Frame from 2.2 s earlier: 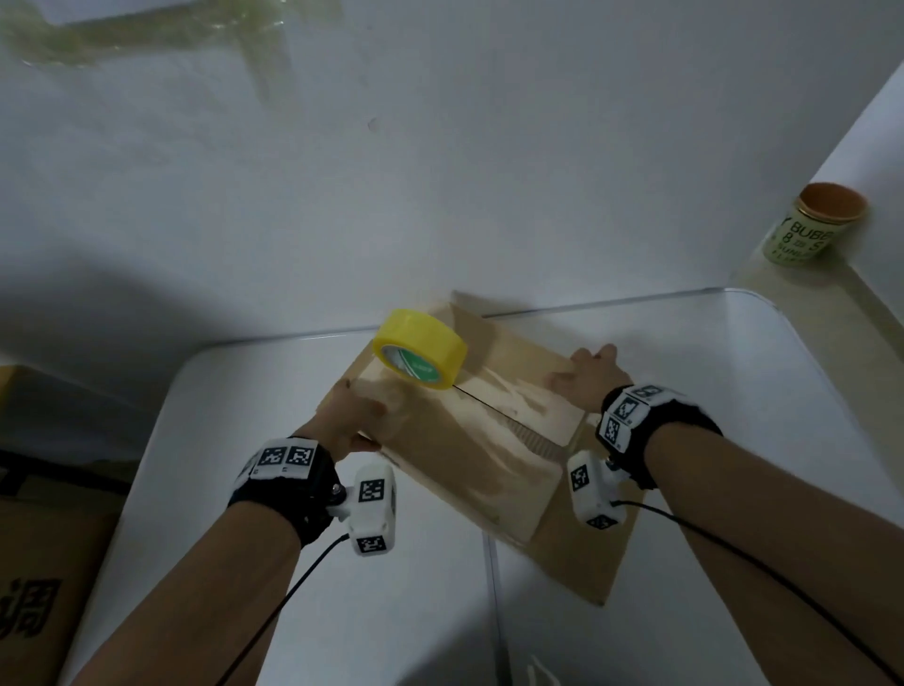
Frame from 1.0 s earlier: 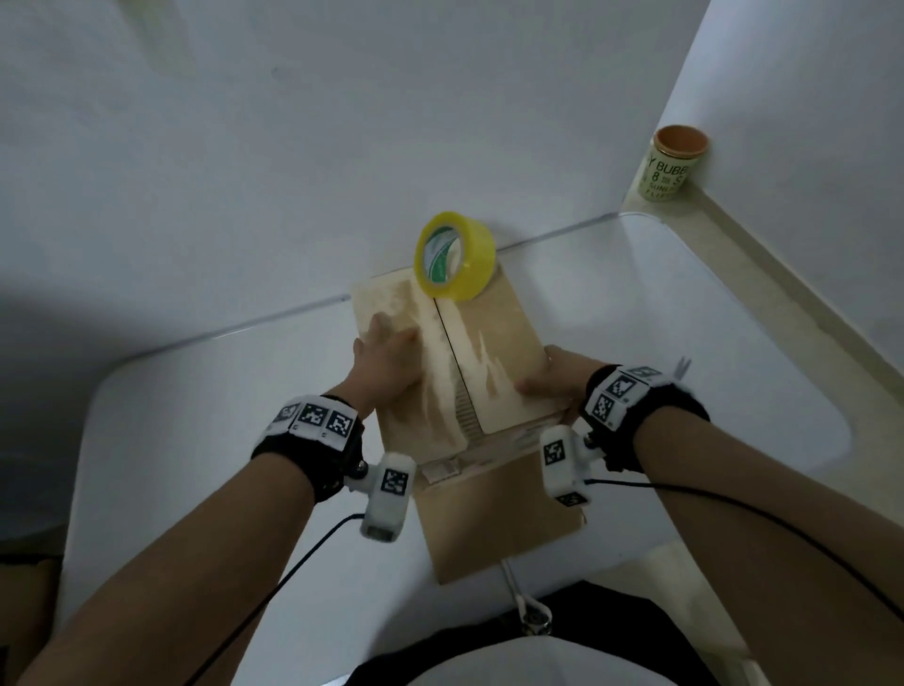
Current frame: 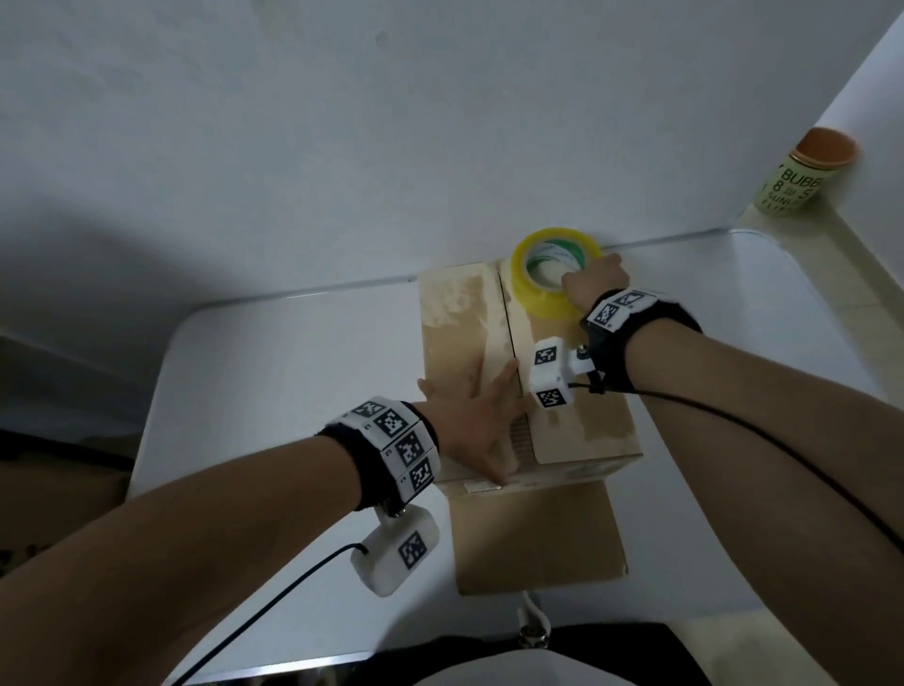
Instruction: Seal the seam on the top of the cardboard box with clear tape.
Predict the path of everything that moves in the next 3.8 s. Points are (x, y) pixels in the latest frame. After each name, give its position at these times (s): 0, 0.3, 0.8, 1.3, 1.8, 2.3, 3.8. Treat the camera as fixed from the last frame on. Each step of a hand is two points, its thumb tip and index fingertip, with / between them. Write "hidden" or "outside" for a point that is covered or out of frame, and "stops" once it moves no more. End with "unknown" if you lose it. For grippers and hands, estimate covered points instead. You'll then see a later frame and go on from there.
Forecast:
brown cardboard box: (523, 396) (523, 398) (513, 399) (511, 407) (502, 419) (503, 415) (529, 420)
yellowish roll of clear tape: (557, 272) (525, 272) (508, 360) (537, 427) (506, 445) (539, 468) outside
left hand: (508, 488)/(538, 391) (512, 487)/(538, 386) (526, 484)/(534, 391) (519, 481)/(523, 397) (529, 483)/(525, 396) (534, 480)/(524, 402) (544, 503)/(552, 403)
right hand: (567, 275)/(615, 265) (519, 260)/(566, 233) (494, 272)/(519, 296) (523, 324)/(511, 332) (476, 328)/(476, 345) (483, 333)/(496, 341) (592, 479)/(588, 514)

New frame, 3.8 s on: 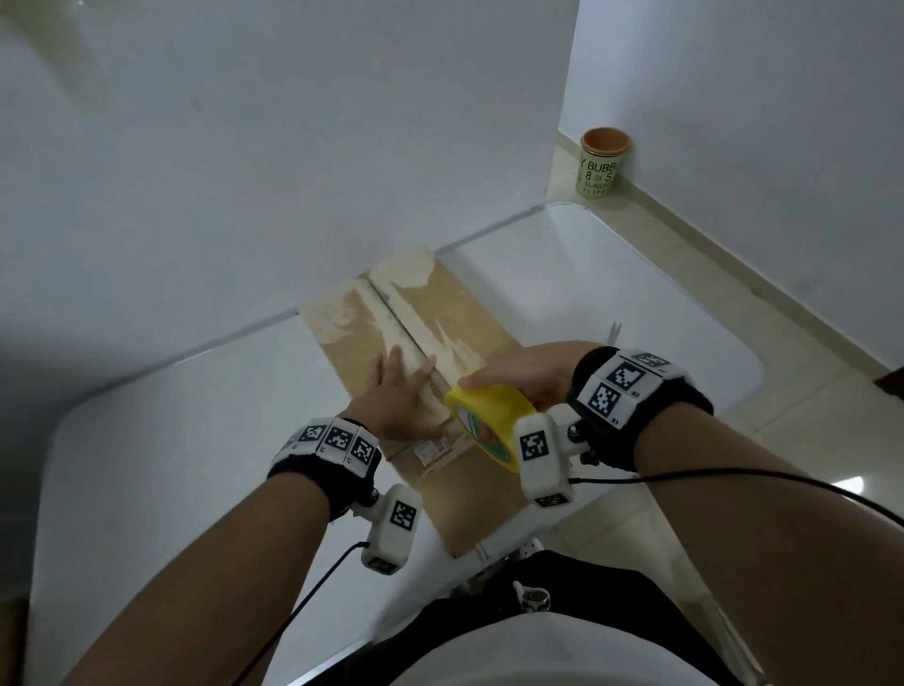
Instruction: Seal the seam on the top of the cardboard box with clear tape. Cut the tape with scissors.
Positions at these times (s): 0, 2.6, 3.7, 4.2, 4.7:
brown cardboard box: (417, 375) (350, 370) (310, 339) (314, 336) (343, 339)
yellowish roll of clear tape: (490, 421) (489, 421) (448, 365) stops
left hand: (447, 436)/(432, 357) (388, 368)/(357, 343) (407, 366)/(394, 295) (406, 364)/(393, 297) (421, 328)/(421, 291)
right hand: (457, 381)/(472, 418) (462, 411)/(474, 404) (427, 364)/(456, 366) (425, 368)/(454, 364) (575, 365)/(580, 355)

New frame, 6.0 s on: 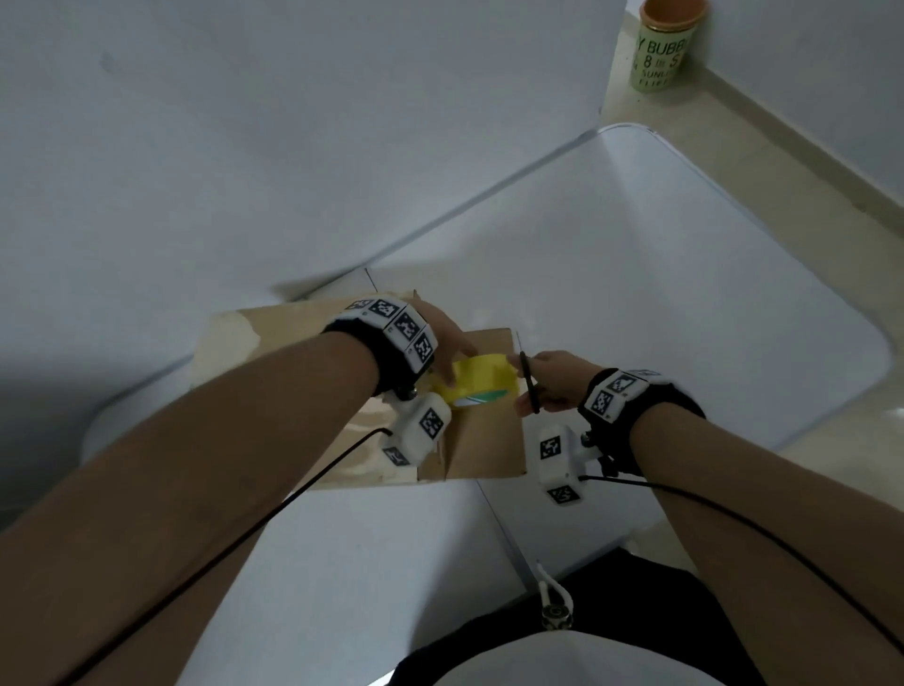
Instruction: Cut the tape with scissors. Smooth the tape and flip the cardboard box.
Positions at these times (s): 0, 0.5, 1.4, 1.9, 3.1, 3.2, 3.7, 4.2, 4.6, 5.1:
yellowish roll of clear tape: (477, 379) (485, 384) (497, 370) (501, 352) (508, 340) (512, 330) (510, 309) (510, 309) (509, 321) (519, 325)
black-handled scissors: (528, 376) (535, 380) (572, 418) (546, 448) (486, 402) (484, 399) (554, 400) (561, 360) (561, 348) (560, 350)
left hand: (447, 393)/(480, 353) (460, 388)/(478, 360) (475, 380)/(469, 368) (478, 364)/(475, 357) (480, 359)/(482, 345) (485, 354)/(484, 341) (489, 333)/(488, 324) (492, 328)/(486, 318) (493, 339)/(485, 322) (507, 341)/(505, 314)
right hand: (502, 354)/(517, 381) (521, 363)/(522, 383) (564, 455)/(574, 449) (545, 470)/(539, 472) (468, 411)/(479, 421) (467, 411)/(479, 423) (551, 409)/(572, 415) (565, 357)/(584, 351) (584, 336)/(583, 344) (518, 342)/(521, 329)

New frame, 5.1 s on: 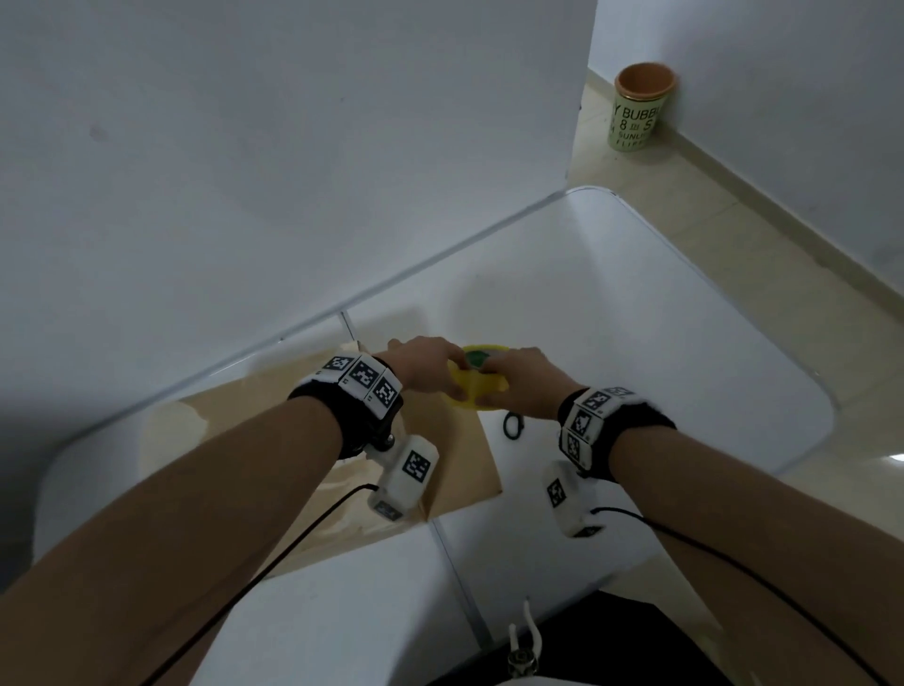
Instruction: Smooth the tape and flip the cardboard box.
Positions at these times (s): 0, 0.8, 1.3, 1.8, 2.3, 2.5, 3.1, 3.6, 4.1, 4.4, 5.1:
brown cardboard box: (297, 460) (297, 460) (280, 466) (271, 470) (263, 471) (262, 474) (273, 470) (331, 465) (346, 446) (395, 437) (372, 452)
yellowish roll of clear tape: (480, 376) (628, 364) (613, 356) stops
left hand: (466, 393)/(467, 366) (454, 341)/(455, 321) (340, 386)/(349, 356) (336, 391)/(346, 361) (351, 398)/(350, 368) (347, 397)/(349, 368) (221, 444)/(211, 410) (217, 426)/(184, 392) (265, 454)/(246, 421) (312, 452)/(321, 405) (395, 379)/(398, 345)
right hand: (475, 394)/(480, 381) (596, 371)/(607, 380) (433, 403)/(428, 413) (395, 406)/(396, 416) (394, 433)/(403, 428) (422, 426)/(401, 413) (360, 356)/(363, 333) (410, 371)/(437, 359) (446, 374)/(470, 386) (498, 375)/(532, 388) (578, 394)/(576, 382)

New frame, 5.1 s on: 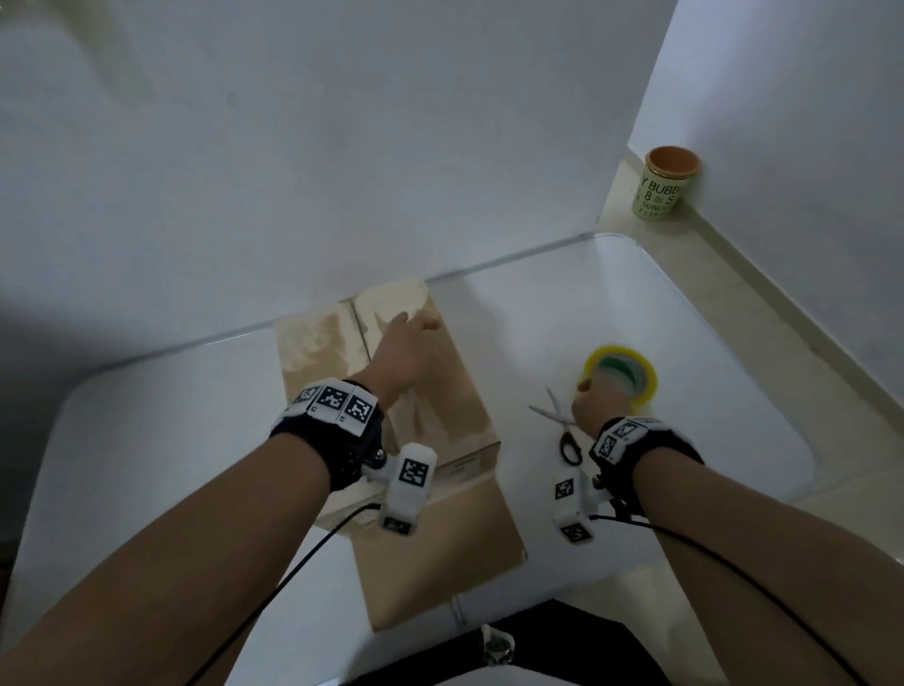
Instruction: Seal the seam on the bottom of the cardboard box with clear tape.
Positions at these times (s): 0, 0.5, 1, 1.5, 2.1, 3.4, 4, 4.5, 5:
yellowish roll of clear tape: (619, 378) (614, 384) (535, 340) (448, 325) (411, 357) (440, 444) (436, 450) (423, 456) (468, 440)
left hand: (430, 350)/(437, 323) (500, 314)/(516, 303) (492, 302)/(498, 288) (403, 288)/(425, 285) (345, 304)/(357, 330) (306, 435)/(305, 441) (303, 441)/(297, 448) (301, 448)/(303, 452) (273, 489)/(283, 488)
right hand: (587, 399)/(585, 391) (621, 402)/(618, 403) (548, 328)/(554, 335) (443, 303)/(452, 312) (368, 316)/(401, 340) (372, 437)/(395, 425) (350, 429)/(408, 424) (379, 480)/(399, 498) (408, 481)/(451, 445)

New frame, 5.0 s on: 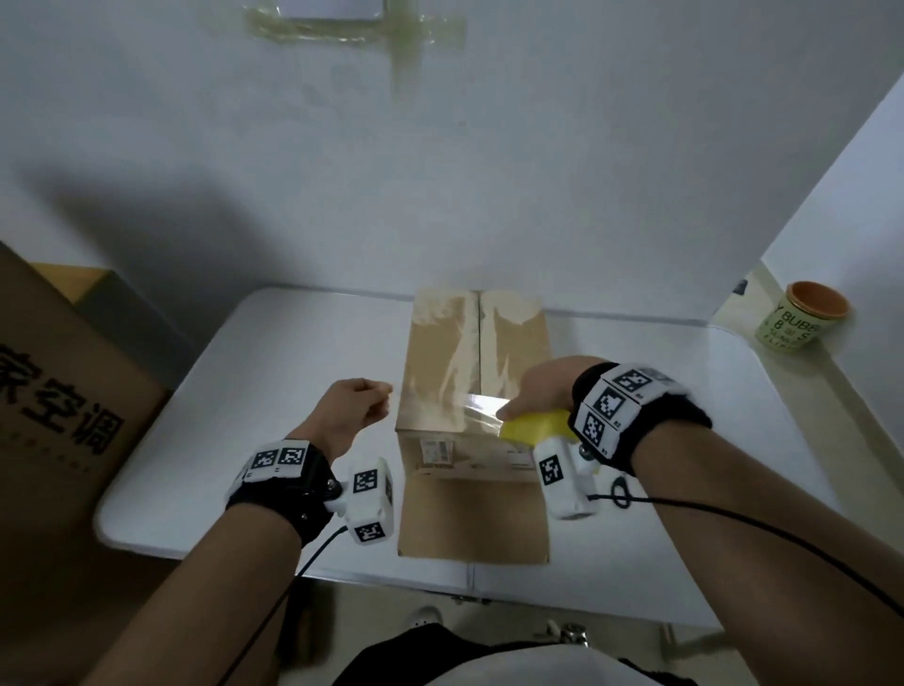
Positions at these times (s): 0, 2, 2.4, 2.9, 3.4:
yellowish roll of clear tape: (538, 424) (477, 450) (476, 448) (475, 445) (503, 437)
left hand: (384, 390)/(391, 393) (373, 421)/(385, 423) (367, 424)/(380, 422) (428, 434)/(429, 432) (440, 437)/(434, 422)
right hand: (493, 412)/(530, 409) (464, 416)/(475, 412) (458, 412)/(474, 403) (460, 425)/(473, 420) (483, 429)/(496, 425)

